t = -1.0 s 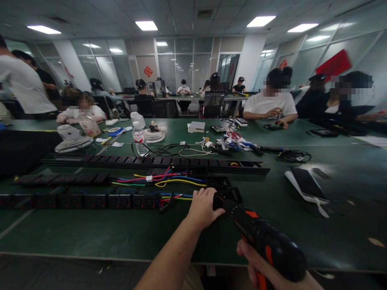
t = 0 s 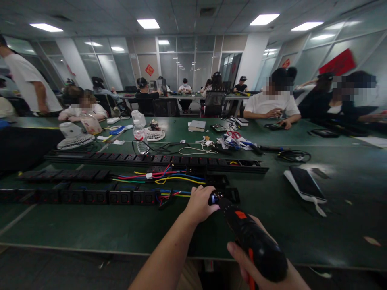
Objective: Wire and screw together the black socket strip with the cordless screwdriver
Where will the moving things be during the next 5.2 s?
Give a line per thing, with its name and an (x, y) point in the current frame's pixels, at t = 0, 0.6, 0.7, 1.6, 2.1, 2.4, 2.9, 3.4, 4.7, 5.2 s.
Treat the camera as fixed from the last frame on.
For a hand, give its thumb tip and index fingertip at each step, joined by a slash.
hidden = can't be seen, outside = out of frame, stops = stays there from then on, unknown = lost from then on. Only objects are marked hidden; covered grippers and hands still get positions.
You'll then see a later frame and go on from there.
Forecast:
black and orange cordless screwdriver: (251, 238) (251, 239) (252, 238) (247, 239) (254, 237) (256, 237) (259, 235) (244, 245) hidden hidden
left hand: (219, 206)/(217, 192) (219, 206)/(217, 192) (219, 206)/(217, 192) (218, 205)/(217, 192) (220, 206)/(217, 192) (220, 206)/(217, 193) (219, 207)/(216, 193) (218, 205)/(216, 192) (221, 206)/(214, 191) (217, 207)/(209, 186)
right hand: (230, 238)/(236, 217) (231, 238)/(236, 217) (231, 239)/(236, 217) (231, 243)/(236, 216) (233, 237)/(238, 216) (233, 236)/(237, 216) (234, 238)/(238, 218) (230, 250)/(234, 217) unknown

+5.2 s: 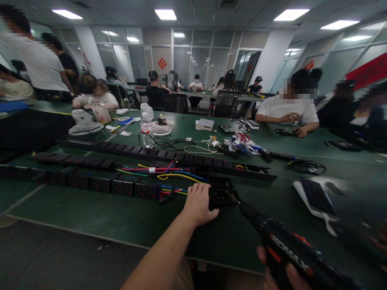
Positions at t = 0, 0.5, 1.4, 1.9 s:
black and orange cordless screwdriver: hidden (289, 251) (264, 229) (264, 231)
left hand: (218, 210)/(212, 188) (202, 206)/(205, 207) (197, 196)/(198, 193) (197, 196)/(199, 195)

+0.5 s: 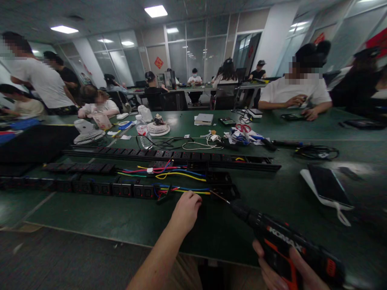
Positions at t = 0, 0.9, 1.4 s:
black and orange cordless screwdriver: (287, 244) (261, 222) (261, 224)
left hand: (199, 202)/(203, 203) (193, 192)/(195, 189) (193, 193)/(196, 191)
right hand: (284, 242)/(261, 255) (264, 221)/(244, 238) (264, 221)/(245, 240)

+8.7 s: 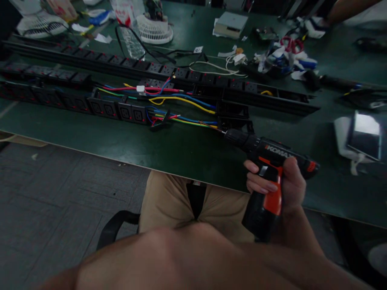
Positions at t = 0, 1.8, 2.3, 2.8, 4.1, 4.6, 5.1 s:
black and orange cordless screwdriver: (272, 159) (276, 159) (278, 160) (282, 158) (301, 164) (301, 165) (303, 161)
right hand: (294, 159)/(259, 163) (297, 158)/(261, 165) (295, 158)/(260, 167) (291, 159)/(262, 167) (306, 162)/(281, 157) (311, 161)/(277, 160) (313, 161)/(275, 162)

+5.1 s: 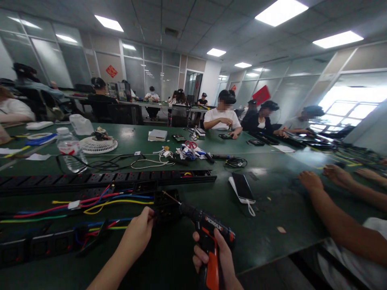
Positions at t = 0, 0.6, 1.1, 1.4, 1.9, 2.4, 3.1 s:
black and orange cordless screwdriver: (210, 230) (213, 207) (199, 203) (202, 205) (202, 205) (201, 206) (201, 209)
black socket strip end module: (167, 212) (168, 214) (169, 218) (171, 218) (170, 220) stops
left hand: (152, 218)/(155, 218) (153, 219)/(151, 221) (150, 226)/(153, 225) (151, 224)/(152, 228) (149, 225)/(152, 224) (150, 225)/(154, 216) (150, 226)/(155, 221)
right hand: (214, 227)/(197, 238) (215, 205)/(203, 207) (201, 199)/(190, 198) (202, 200)/(194, 199) (201, 204)/(193, 202) (201, 205)/(192, 203) (200, 207)/(191, 205)

